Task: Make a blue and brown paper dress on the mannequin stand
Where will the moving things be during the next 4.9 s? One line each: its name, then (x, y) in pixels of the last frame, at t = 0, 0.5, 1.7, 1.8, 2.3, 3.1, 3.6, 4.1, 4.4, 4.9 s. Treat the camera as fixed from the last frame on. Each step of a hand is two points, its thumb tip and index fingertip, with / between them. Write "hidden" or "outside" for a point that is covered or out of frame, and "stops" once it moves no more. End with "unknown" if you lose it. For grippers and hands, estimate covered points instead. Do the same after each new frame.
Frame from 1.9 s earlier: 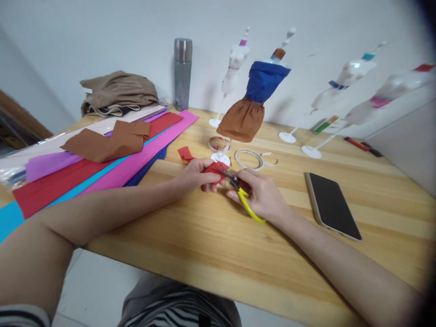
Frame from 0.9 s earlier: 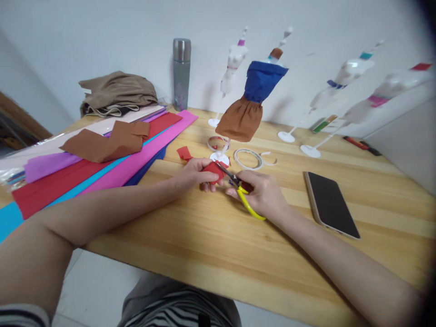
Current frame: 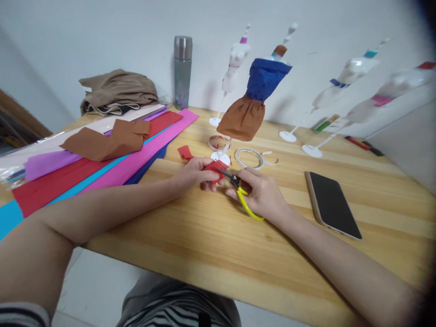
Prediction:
small red paper piece: (215, 170) (215, 169) (215, 170) (215, 170) (215, 170) (215, 170) (216, 171) (216, 174) (216, 173) (205, 158)
left hand: (221, 179)/(222, 179) (221, 175)/(220, 178) (222, 178)/(222, 179) (222, 178)/(221, 178) (221, 178)/(221, 179) (220, 178)/(220, 180) (221, 180)/(221, 181) (220, 182)/(221, 184) (221, 181)/(221, 183) (211, 162)/(209, 168)
right hand: (224, 188)/(235, 188) (226, 187)/(240, 188) (224, 189)/(239, 190) (224, 188)/(238, 190) (225, 187)/(240, 191) (226, 186)/(243, 191) (225, 189)/(238, 190) (224, 187)/(236, 190) (228, 183)/(241, 190) (231, 195)/(234, 186)

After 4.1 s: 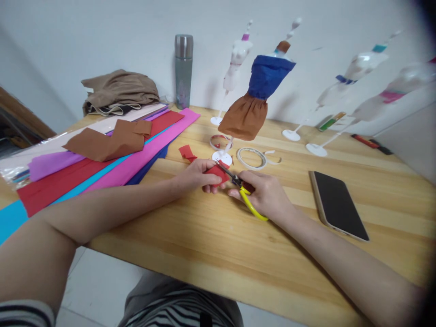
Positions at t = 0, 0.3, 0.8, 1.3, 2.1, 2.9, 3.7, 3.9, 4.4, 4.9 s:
scissors with yellow and red handles: (242, 187) (245, 185) (237, 190) (230, 208) (226, 209) stops
small red paper piece: (218, 174) (217, 173) (206, 158) (208, 158) (209, 159) stops
small colored paper scraps: hidden hidden (223, 172) (223, 172) (227, 180) (224, 172) (235, 184) (252, 177) stops
left hand: (222, 182)/(223, 184) (222, 181)/(222, 183) (213, 162)/(210, 168) (214, 162)/(211, 169) (213, 164)/(213, 165) (212, 165)/(213, 167) stops
right hand: (226, 187)/(238, 190) (230, 183)/(243, 190) (233, 194)/(236, 186) (229, 219)/(231, 210) (230, 198)/(216, 193) (231, 182)/(228, 187) (243, 185)/(239, 197) (250, 170)/(241, 176) (264, 162)/(252, 163) (276, 166)/(263, 163)

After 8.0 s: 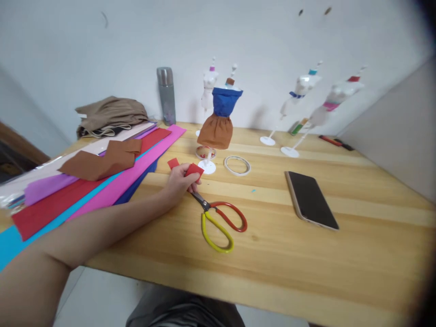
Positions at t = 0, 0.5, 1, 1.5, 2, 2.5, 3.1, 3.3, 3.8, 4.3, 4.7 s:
small red paper piece: (195, 172) (191, 167) (199, 173) (202, 178) (204, 181) (206, 172) (207, 177) (206, 178) (205, 179) (204, 178) (201, 174)
left hand: (201, 175)/(198, 178) (199, 169)/(196, 173) (204, 178)/(202, 180) (205, 182)/(205, 185) (209, 188)/(206, 188) (206, 175)/(202, 179) (207, 180)/(203, 185) (205, 178)/(201, 186) (205, 180)/(202, 187) (208, 179)/(203, 183) (204, 175)/(202, 179)

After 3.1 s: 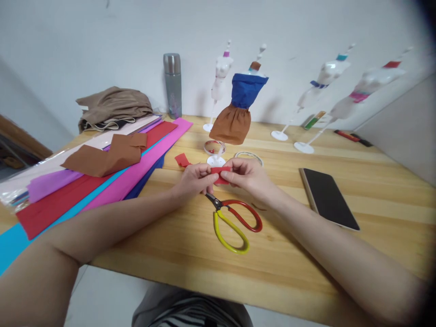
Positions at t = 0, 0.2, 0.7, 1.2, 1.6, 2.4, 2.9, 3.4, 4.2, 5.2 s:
scissors with yellow and red handles: (225, 213) (225, 213) (225, 213) (225, 213) (222, 213) (238, 198) (240, 181) (239, 194) stops
small red paper piece: (220, 174) (219, 175) (218, 176) (216, 175) (212, 170) (201, 162) (199, 159) (218, 176) stops
left hand: (220, 177)/(215, 182) (217, 175)/(213, 183) (217, 177)/(214, 184) (221, 176)/(215, 180) (216, 172)/(213, 176) (205, 164)/(202, 167) (202, 161)/(201, 163) (220, 179)/(215, 184) (216, 172)/(214, 180) (214, 170)/(214, 168)
right hand: (217, 173)/(223, 176) (219, 171)/(226, 176) (219, 169)/(226, 177) (217, 170)/(224, 175) (237, 225)/(216, 204) (244, 205)/(233, 199) (241, 190)/(237, 182) (219, 186)/(216, 181) (214, 173)/(222, 175) (220, 173)/(223, 170)

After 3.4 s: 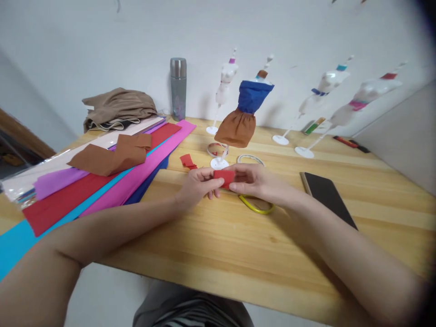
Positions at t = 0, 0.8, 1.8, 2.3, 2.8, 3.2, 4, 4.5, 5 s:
left hand: (226, 181)/(220, 186) (221, 174)/(219, 181) (219, 171)/(219, 170) (224, 168)/(220, 177) (222, 172)/(217, 181) (222, 172)/(218, 180) (221, 175)/(219, 178) (224, 177)/(220, 180) (224, 179)/(218, 182)
right hand: (225, 187)/(222, 183) (220, 175)/(227, 177) (226, 175)/(228, 172) (225, 179)/(223, 179) (231, 174)/(228, 174) (222, 177)/(227, 182) stops

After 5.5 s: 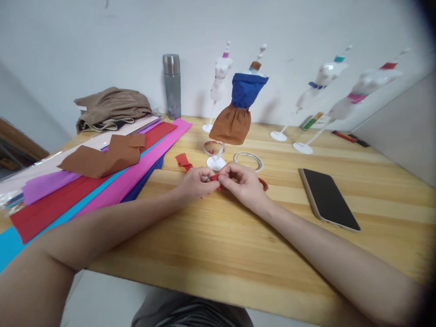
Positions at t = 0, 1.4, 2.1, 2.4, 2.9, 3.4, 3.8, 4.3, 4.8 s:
small red paper piece: (215, 179) (220, 176) (216, 172) (215, 174) (215, 175) (214, 173) (212, 171) (210, 167) (211, 176)
left hand: (221, 183)/(214, 186) (225, 182)/(217, 185) (223, 180)/(217, 179) (217, 181)/(214, 181) (222, 182)/(215, 179) (223, 182)/(214, 179) (217, 175)/(210, 175) (215, 171)/(210, 169) (214, 180)/(210, 181)
right hand: (217, 178)/(221, 181) (219, 171)/(224, 175) (219, 170)/(223, 174) (217, 178)/(218, 171) (221, 176)/(225, 177) (219, 177)/(225, 180) (216, 175)/(221, 180) unknown

